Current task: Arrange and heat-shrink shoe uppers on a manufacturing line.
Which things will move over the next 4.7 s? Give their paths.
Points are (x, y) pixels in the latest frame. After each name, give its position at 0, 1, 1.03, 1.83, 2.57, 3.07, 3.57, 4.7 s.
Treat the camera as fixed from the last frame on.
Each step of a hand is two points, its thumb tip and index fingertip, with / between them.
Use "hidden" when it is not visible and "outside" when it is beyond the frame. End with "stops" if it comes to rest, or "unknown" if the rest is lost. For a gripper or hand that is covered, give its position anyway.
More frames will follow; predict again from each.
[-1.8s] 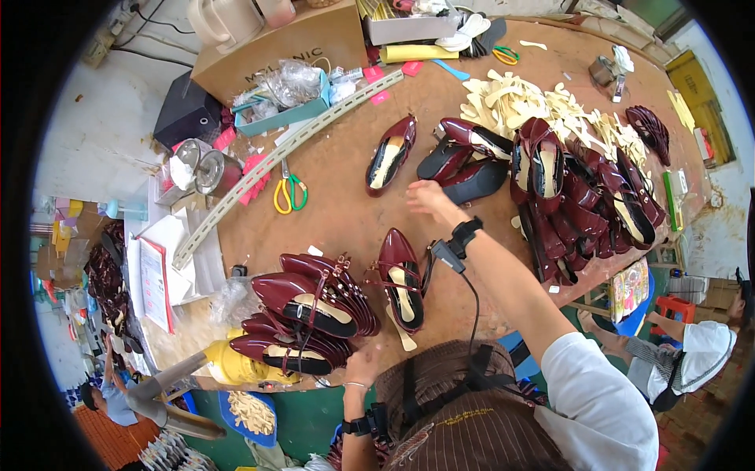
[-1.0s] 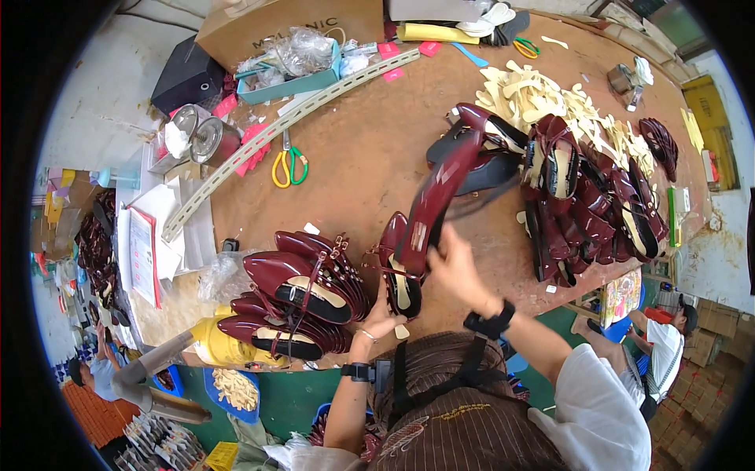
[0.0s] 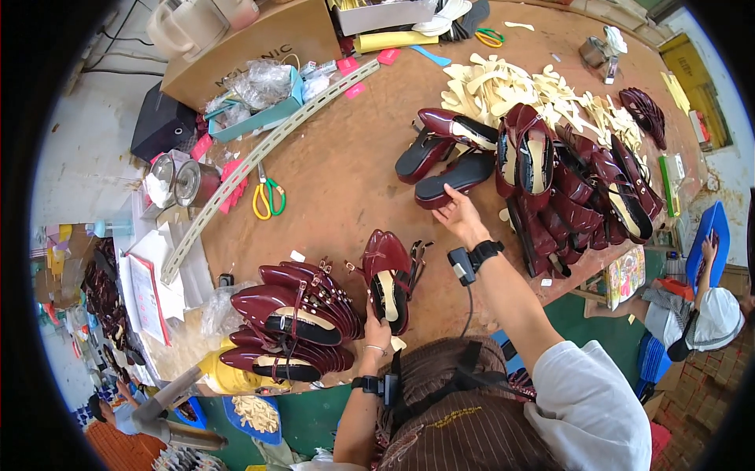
burgundy patent shoe: (455, 179) (374, 280) (376, 278) (377, 280) hidden hidden hidden hidden
burgundy patent shoe: (536, 157) (536, 157) (541, 153) (435, 253) (435, 253) (435, 253) (435, 253) hidden
burgundy patent shoe: (510, 147) (510, 147) (510, 147) (518, 135) (378, 278) (378, 283) (372, 281) (365, 278)
burgundy patent shoe: (459, 128) (459, 128) (459, 128) (459, 128) (459, 128) (472, 129) (446, 243) hidden
burgundy patent shoe: (422, 155) (422, 155) (422, 155) (422, 155) (422, 155) (422, 155) (422, 155) (443, 257)
left hand: (383, 320)/(368, 295) (392, 307)/(385, 296) (395, 310)/(388, 295) (398, 313)/(381, 294) (382, 314)/(373, 295) (393, 314)/(382, 304) (395, 316)/(383, 303) (397, 317)/(393, 304)
right hand: (448, 187)/(445, 189) (509, 210)/(511, 195) (527, 192)/(532, 179) (505, 170)/(506, 159) (407, 331)/(406, 328) (499, 153)/(500, 154) (442, 288)/(449, 287) (441, 294)/(443, 285)

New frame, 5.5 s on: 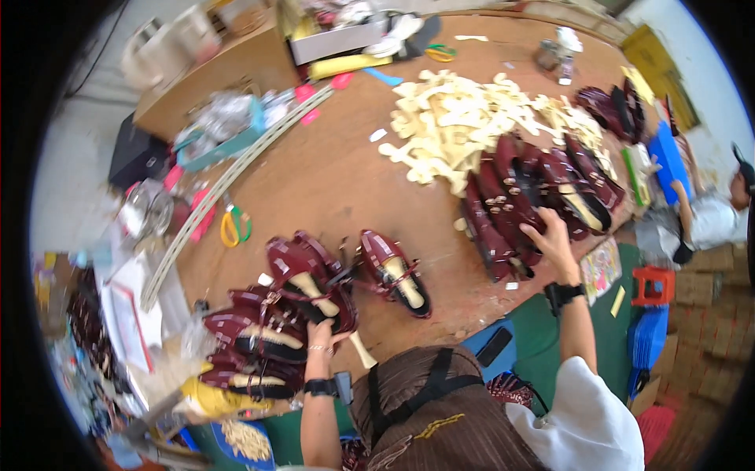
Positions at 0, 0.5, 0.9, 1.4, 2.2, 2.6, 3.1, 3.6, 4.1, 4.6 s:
nested stack of burgundy shoes: (314, 283) (318, 277) (319, 267) (316, 277) (311, 276) stops
burgundy patent shoe: (395, 273) (395, 273) (395, 273) (389, 265) (422, 266) stops
nested pair of burgundy shoes: (510, 210) (440, 163) (314, 262) (308, 274) hidden hidden hidden hidden hidden hidden
large bundle of burgundy shoes: (537, 206) (537, 206) (537, 206) (537, 206) (537, 206) (531, 203) (513, 209) (454, 202) (391, 195) (391, 195)
small bundle of burgundy shoes: (596, 171) (596, 171) (596, 171) (596, 171) (596, 171) (596, 171) (596, 171) (596, 171) (596, 171) (570, 191)
left hand: (332, 319)/(326, 307) (336, 315)/(330, 305) (306, 305)/(330, 288) (324, 311)/(310, 299) (323, 320)/(313, 318) (471, 235)/(446, 236) (472, 229)/(468, 228) (384, 218)/(375, 209) (429, 214)/(386, 183) (485, 251)/(472, 198)
right hand: (525, 225)/(535, 215) (433, 237)/(451, 238) (341, 314)/(339, 310) (396, 303)/(387, 291) (557, 247)/(544, 248) (549, 240)/(544, 249) (534, 241)/(534, 239) (449, 255)/(450, 243) (619, 207)/(613, 205) (600, 204)/(593, 203)

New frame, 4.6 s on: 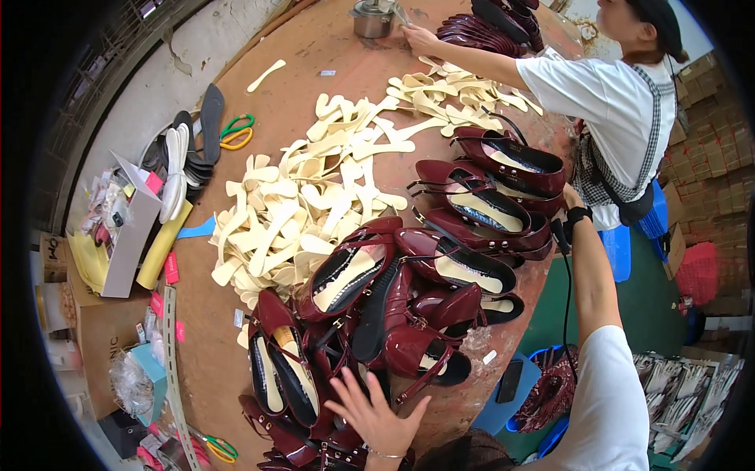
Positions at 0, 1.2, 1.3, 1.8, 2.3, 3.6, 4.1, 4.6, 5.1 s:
nested stack of burgundy shoes: (297, 470) (297, 470) (297, 470) (297, 470) outside (298, 463) outside outside outside
small bundle of burgundy shoes: (495, 191) (415, 319) (398, 333) (297, 380) (326, 378) stops
burgundy patent shoe: hidden (303, 434) (269, 453) outside outside (290, 464) hidden hidden hidden
burgundy patent shoe: hidden hidden hidden outside (342, 439) (369, 426) (381, 454) stops
burgundy patent shoe: hidden hidden hidden hidden hidden outside outside (287, 439) outside
left hand: (424, 399)/(365, 373) (283, 456)/(253, 446) outside/(235, 468) outside outside (336, 468)/(333, 461) outside outside outside
right hand: (543, 174)/(531, 175) (497, 347)/(452, 328) (479, 360)/(427, 342) (224, 440)/(204, 423) (357, 444)/(359, 430) (416, 435)/(401, 417) (390, 452)/(390, 437) (310, 423)/(311, 407) outside

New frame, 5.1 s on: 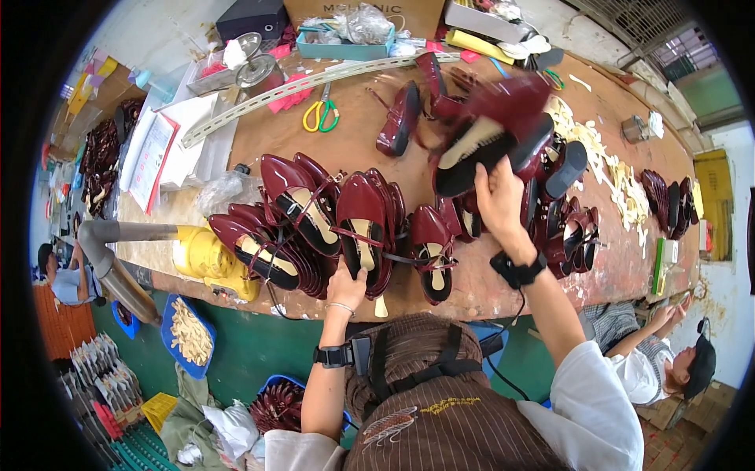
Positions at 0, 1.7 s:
nested stack of burgundy shoes: (366, 232) (348, 252)
burgundy patent shoe: (432, 253) (406, 317)
burgundy patent shoe: (490, 132) (420, 352)
left hand: (361, 269)/(345, 255) (393, 399)/(381, 322)
right hand: (479, 169)/(487, 176) (420, 386)/(427, 363)

